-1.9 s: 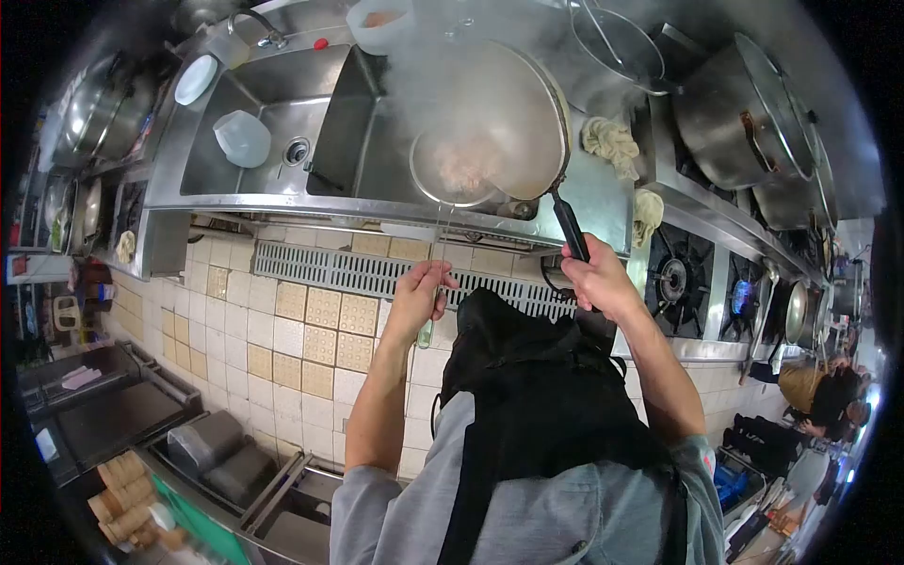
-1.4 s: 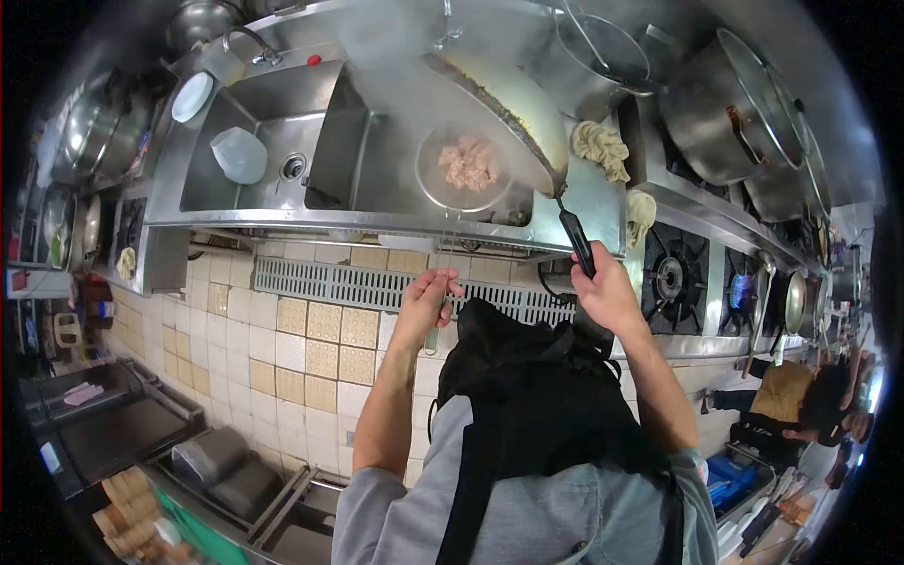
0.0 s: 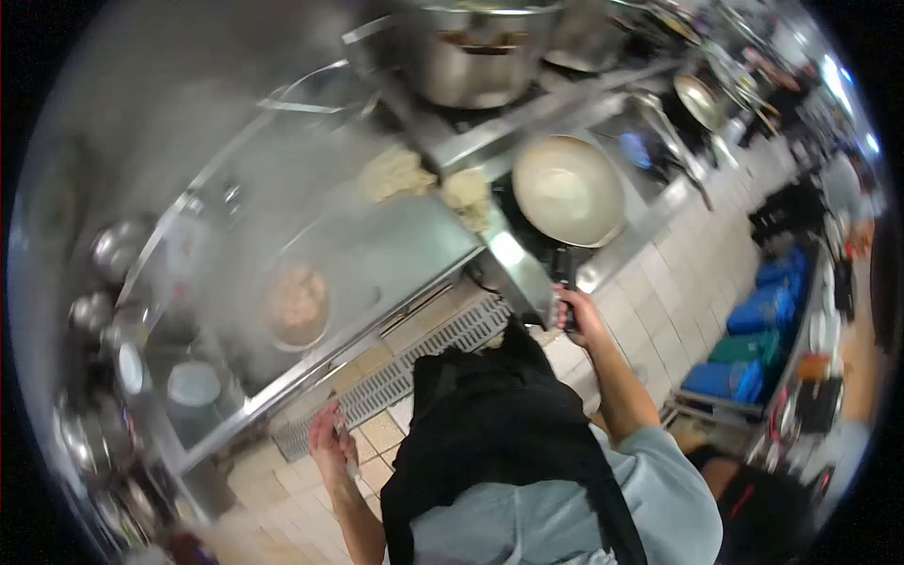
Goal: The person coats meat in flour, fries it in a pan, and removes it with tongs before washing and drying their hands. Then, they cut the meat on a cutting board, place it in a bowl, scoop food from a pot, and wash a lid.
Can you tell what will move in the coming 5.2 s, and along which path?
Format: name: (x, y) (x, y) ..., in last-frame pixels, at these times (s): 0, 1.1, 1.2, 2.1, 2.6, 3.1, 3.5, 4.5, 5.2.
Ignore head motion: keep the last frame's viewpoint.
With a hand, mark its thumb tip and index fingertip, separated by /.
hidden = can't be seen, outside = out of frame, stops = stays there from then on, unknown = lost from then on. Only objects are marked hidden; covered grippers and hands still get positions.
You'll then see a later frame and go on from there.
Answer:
wire mesh strainer: (297, 302) (588, 162) (671, 189) (805, 301) (836, 336) (845, 332) (836, 332) (845, 260) outside
cooked meat pieces: (297, 298) (605, 167) (687, 197) (799, 301) (829, 331) (837, 327) (824, 333) stops
left hand: (326, 415)/(331, 406) (533, 321)/(531, 323) (634, 320)/(631, 325) (802, 303)/(796, 308) (832, 329)/(829, 332) (840, 328)/(839, 331) (834, 323)/(832, 324) (838, 307)/(835, 294) (514, 499)/(499, 550)
right hand: (560, 292)/(558, 290) (634, 412)/(624, 414) (639, 428)/(630, 430) (692, 447)/(686, 446) (670, 458)/(669, 456) (724, 460)/(723, 458) (726, 425)/(723, 426) (755, 409)/(753, 409) (745, 356)/(743, 355)

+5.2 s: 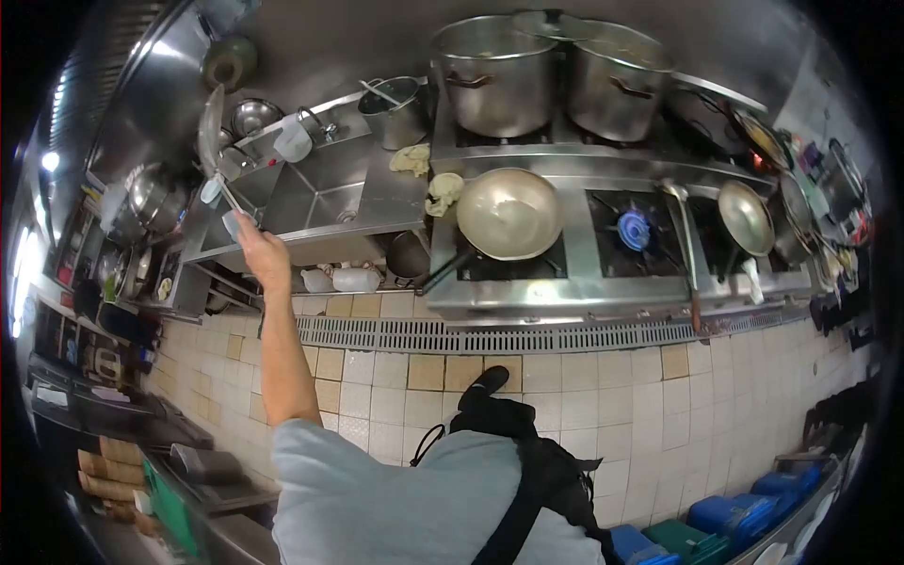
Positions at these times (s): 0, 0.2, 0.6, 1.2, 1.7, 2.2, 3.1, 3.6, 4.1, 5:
wire mesh strainer: (212, 130) (266, 194) (326, 84) (397, 92) (397, 92) (397, 92) hidden hidden hidden hidden
left hand: (265, 234)/(237, 209) (295, 265)/(279, 240) (295, 149)/(297, 124) (384, 72)/(386, 58) (546, 207)/(552, 215) (634, 327)/(630, 333) (651, 317)/(649, 316) (638, 340)/(630, 351) (793, 494)/(781, 508) unknown
right hand: (638, 503)/(638, 502) (576, 459)/(576, 458) (564, 398)/(564, 400) (547, 447)/(547, 451) (555, 452)/(557, 454) (567, 536)/(563, 535) (590, 514)/(584, 517) (604, 507)/(600, 511) (534, 528)/(530, 526) outside

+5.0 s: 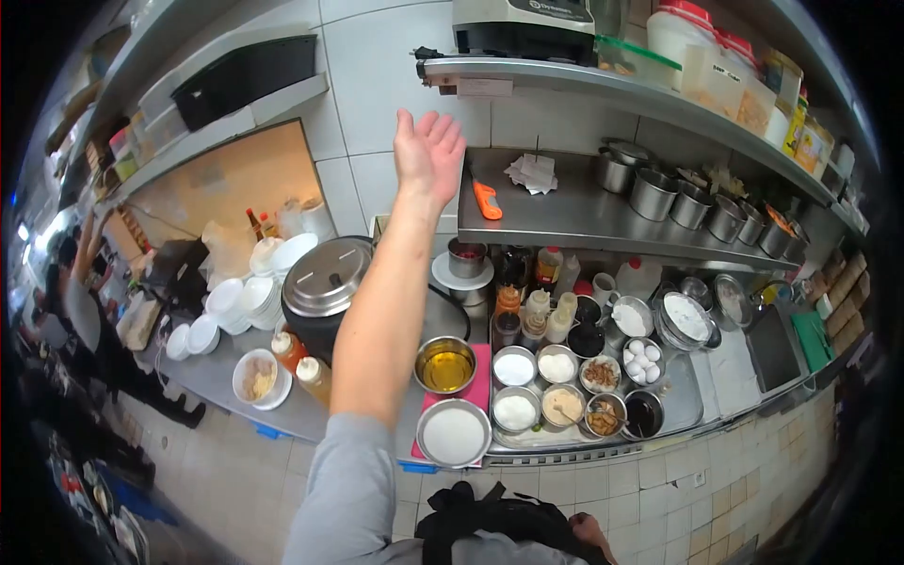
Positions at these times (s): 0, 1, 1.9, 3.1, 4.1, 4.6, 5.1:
paper order ticket: (484, 88) (492, 99) (542, 147) hidden hidden hidden hidden
left hand: (403, 107)/(439, 111) (408, 111)/(461, 105) (537, 135)/(531, 131) (339, 285)/(334, 274) (318, 279)/(312, 283) (303, 297)/(306, 297) (288, 298)/(296, 298)
right hand: (570, 520)/(571, 521) (589, 500)/(588, 501) (580, 543)/(582, 545) (560, 499)/(554, 495) (544, 510)/(543, 511) (543, 510)/(542, 511) (535, 499)/(534, 498)

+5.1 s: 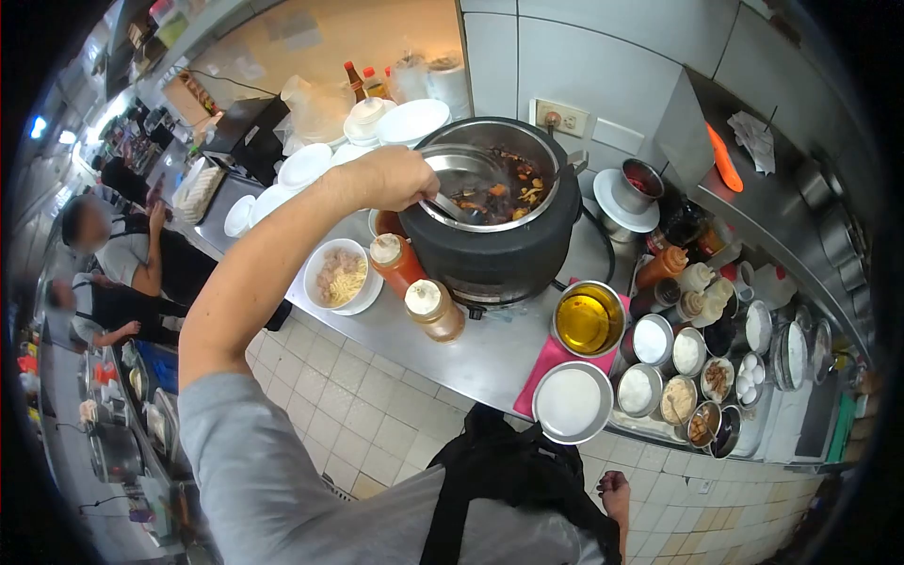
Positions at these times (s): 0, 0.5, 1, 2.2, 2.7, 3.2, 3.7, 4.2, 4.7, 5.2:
hinged steel soup warmer lid: (460, 178) (473, 152) (448, 126) (458, 231) (560, 304) (744, 551) outside hidden hidden hidden
left hand: (413, 200)/(425, 200) (445, 104)/(445, 100) (393, 90)/(399, 82) (381, 273)/(387, 263) (464, 358)/(481, 343) (717, 538)/(712, 529) (651, 525)/(640, 518) (716, 517)/(711, 506) outside outside
right hand: (606, 479)/(606, 477) (601, 477)/(600, 476) (646, 433)/(642, 432) (479, 286)/(471, 280) (573, 376)/(555, 357) outside outside unknown

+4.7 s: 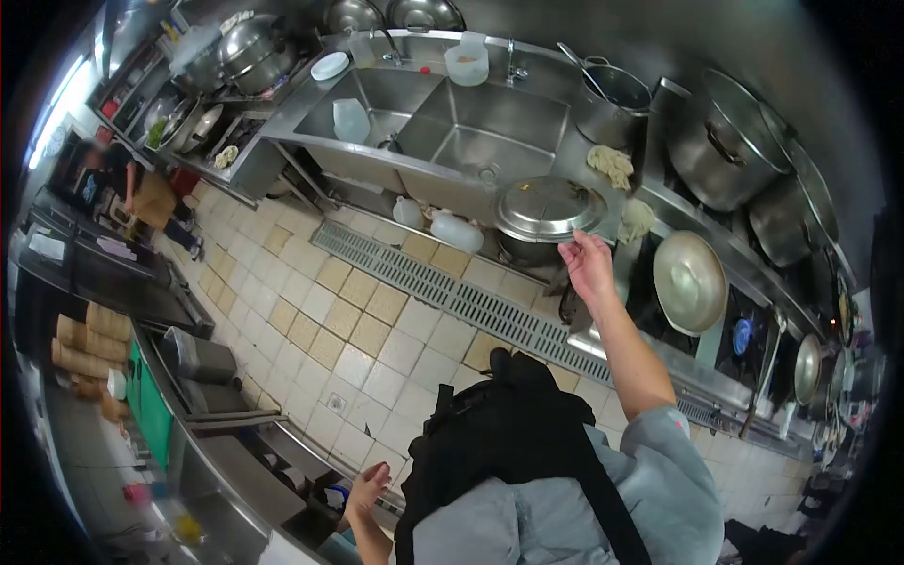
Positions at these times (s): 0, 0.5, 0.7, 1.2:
hinged steel soup warmer lid: (549, 208) (498, 143) (478, 140) (474, 135)
left hand: (386, 469)/(385, 470) (384, 387)/(383, 396) (354, 324)/(352, 337) (354, 226)/(349, 236)
right hand: (580, 234)/(580, 237) (510, 149)/(511, 151) (485, 143)/(484, 145) (480, 159)/(481, 157)

